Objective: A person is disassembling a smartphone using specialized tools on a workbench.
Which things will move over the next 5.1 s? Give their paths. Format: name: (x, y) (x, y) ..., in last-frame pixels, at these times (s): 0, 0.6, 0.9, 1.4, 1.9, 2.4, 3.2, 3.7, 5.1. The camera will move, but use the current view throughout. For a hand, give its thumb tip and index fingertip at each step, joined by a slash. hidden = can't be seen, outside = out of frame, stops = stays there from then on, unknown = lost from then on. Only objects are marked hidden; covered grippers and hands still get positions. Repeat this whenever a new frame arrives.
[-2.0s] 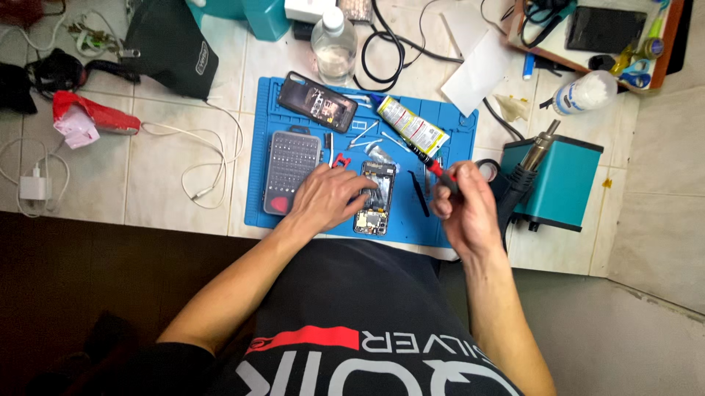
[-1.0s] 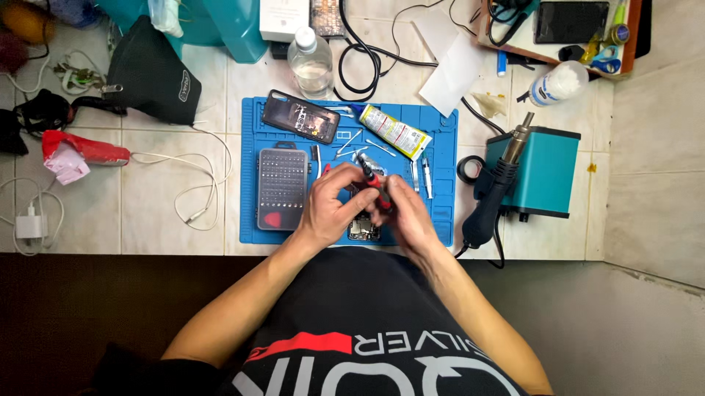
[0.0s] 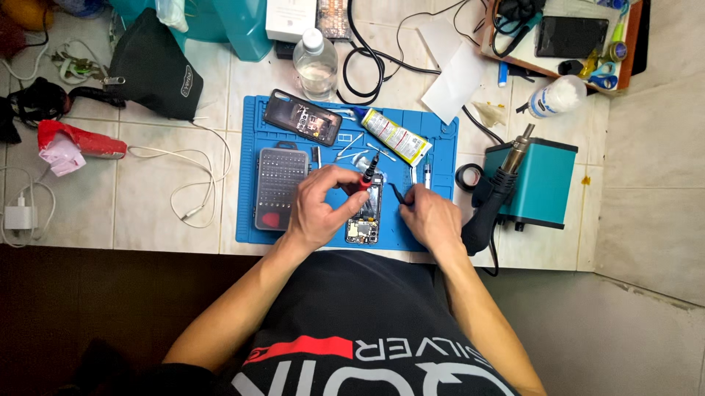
red and black precision screwdriver: (366, 181) (373, 184) (373, 186) (375, 186) (376, 188) (376, 187) (369, 210) (313, 200) (308, 196)
black curved tweezers: (399, 196) (438, 176) (435, 181) (424, 181) (422, 180) (421, 180) (425, 168) (381, 167) (339, 173)
left hand: (367, 193)/(361, 181) (364, 191)/(376, 176) (359, 190)/(377, 179) (364, 191)/(382, 182) (365, 192)/(384, 183) (366, 191)/(384, 183) (367, 213)/(373, 200) (321, 209)/(312, 199) (314, 203)/(308, 197)
right hand: (403, 208)/(411, 203) (441, 180)/(440, 173) (427, 183)/(432, 176) (417, 184)/(422, 176) (416, 184)/(420, 177) (417, 183)/(421, 178) (425, 168)/(429, 165) (381, 171)/(384, 168) (351, 182)/(354, 177)

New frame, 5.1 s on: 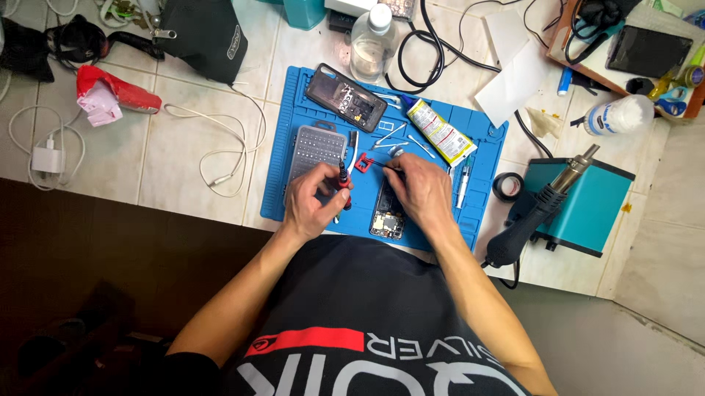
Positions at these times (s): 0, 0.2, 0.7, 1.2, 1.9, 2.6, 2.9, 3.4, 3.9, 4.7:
red and black precision screwdriver: (344, 183) (344, 183) (346, 183) (373, 183) (440, 187) (440, 183) (471, 183) (485, 187) (485, 184) (459, 192)
black curved tweezers: (386, 166) (386, 166) (431, 159) (464, 194) (461, 202) stops
left hand: (349, 191)/(343, 183) (350, 193)/(343, 183) (351, 192)/(344, 183) (378, 192)/(371, 183) (395, 205)/(388, 182) (390, 204)/(397, 195) (378, 180)/(387, 172) (392, 155)/(442, 156) (385, 151)/(423, 150) (386, 162)/(420, 162)
right hand: (388, 173)/(392, 168) (389, 172)/(392, 167) (423, 164)/(429, 159) (447, 196)/(457, 199) (420, 207)/(432, 210) (408, 203)/(425, 200) (422, 197)/(443, 200) (429, 205)/(454, 205) (482, 197)/(485, 192) (470, 194)/(478, 192)

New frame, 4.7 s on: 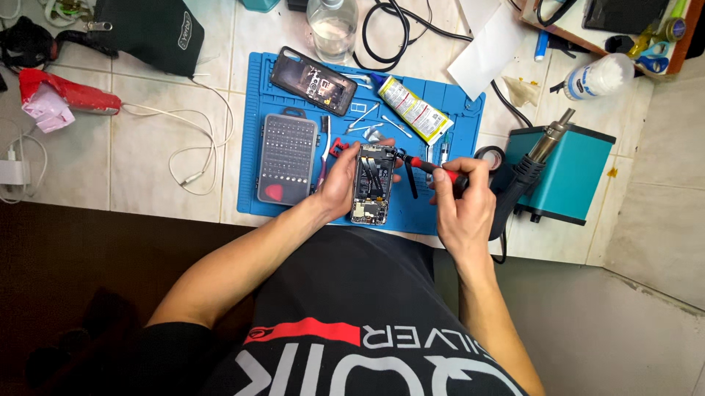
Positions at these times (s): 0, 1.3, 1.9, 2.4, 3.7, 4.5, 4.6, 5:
left hand: (357, 144)/(393, 141) (368, 147)/(394, 139) stops
right hand: (441, 170)/(449, 167) (428, 171)/(440, 160) (436, 171)/(449, 160) (427, 175)/(455, 151) (435, 176)/(462, 151) (437, 181)/(452, 155) (431, 183)/(455, 151) (432, 175)/(454, 156)

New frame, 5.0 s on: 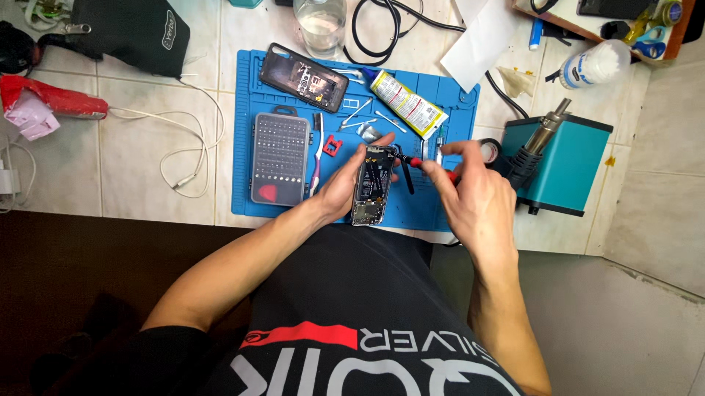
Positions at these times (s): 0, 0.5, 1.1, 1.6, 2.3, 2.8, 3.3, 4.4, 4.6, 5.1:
red and black precision screwdriver: (427, 167) (428, 163) (428, 162) (427, 165) (446, 167) (456, 163) (437, 162) (439, 156) (420, 158) (383, 157)
left hand: (363, 147)/(390, 138) (361, 146)/(388, 137) (363, 145)/(390, 137) (361, 145)/(388, 137) (362, 145)/(390, 137) (362, 145)/(392, 136) (383, 160)/(384, 135) (396, 182)/(394, 143) (401, 170)/(406, 142) (382, 156)/(382, 146)
right hand: (428, 172)/(450, 152) (429, 173)/(448, 148) (430, 177)/(443, 154) (428, 173)/(443, 158) (448, 169)/(461, 163) (485, 166)/(488, 164) (467, 167)/(459, 169) (466, 153)/(442, 173) (447, 150)/(422, 178) (412, 158)/(407, 162)

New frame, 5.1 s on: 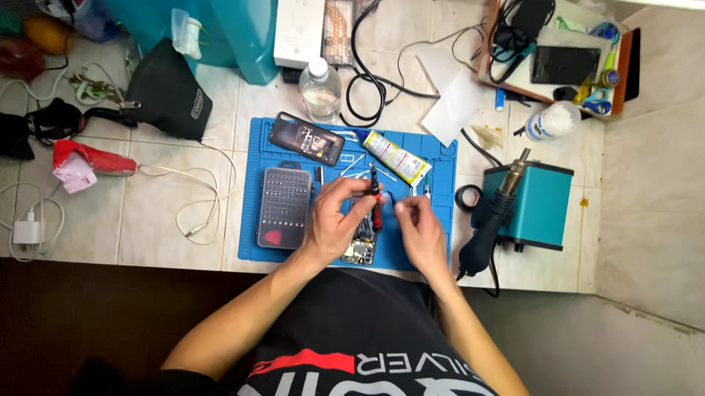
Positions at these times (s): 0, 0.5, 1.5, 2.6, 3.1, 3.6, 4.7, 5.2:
red and black precision screwdriver: (376, 199) (359, 189) (324, 187) (317, 185) (319, 184) (319, 183) (292, 184) (294, 186)
black curved tweezers: (393, 201) (393, 214) (420, 185) (374, 202) (375, 202) (379, 200) (338, 196) (345, 197)
left hand: (375, 198)/(375, 190) (361, 197)/(356, 184) (331, 194)/(327, 180) (319, 190)/(323, 175) (321, 188)/(324, 174) (319, 189)/(323, 175) (283, 186)/(294, 181) (285, 187)/(295, 182)
right hand: (403, 202)/(399, 207) (399, 226)/(409, 220) (433, 195)/(424, 197) (401, 205)/(395, 199) (399, 205)/(394, 202) (402, 204)/(399, 202) (353, 201)/(357, 199) (360, 199)/(363, 197)

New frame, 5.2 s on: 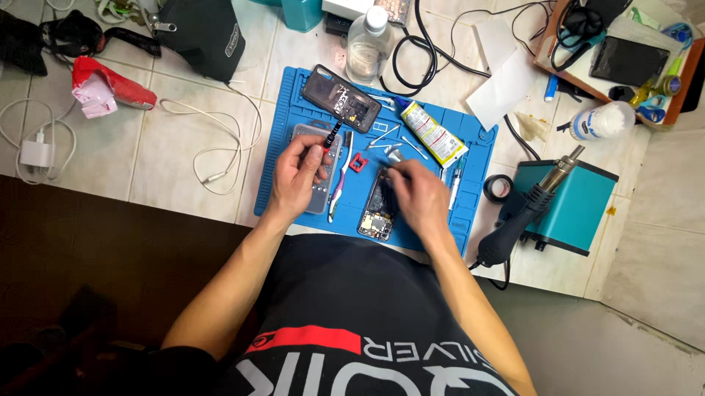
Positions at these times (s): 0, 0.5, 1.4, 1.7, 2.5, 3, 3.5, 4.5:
red and black precision screwdriver: (326, 147) (363, 155) (434, 187) (439, 192) (497, 182) (506, 177) (517, 190) (505, 191)
black curved tweezers: (386, 167) (447, 187) (444, 192) stops
opened smartphone with exposed internals: (381, 207) (381, 207) (386, 202) (391, 207) (405, 206) (405, 204) (394, 195) (394, 198)
left hand: (317, 147)/(327, 144) (361, 160)/(362, 152) (382, 196)/(372, 177) (384, 195)/(378, 179) (390, 160)/(441, 150) (385, 158)/(437, 146) (374, 152)/(417, 139) (376, 160)/(418, 143)
right hand: (391, 172)/(394, 171) (440, 195)/(451, 180) (401, 202)/(414, 207) (405, 206)/(422, 210) (432, 204)/(461, 209) (470, 202)/(470, 211) (523, 208)/(548, 199) (520, 197)/(541, 200)

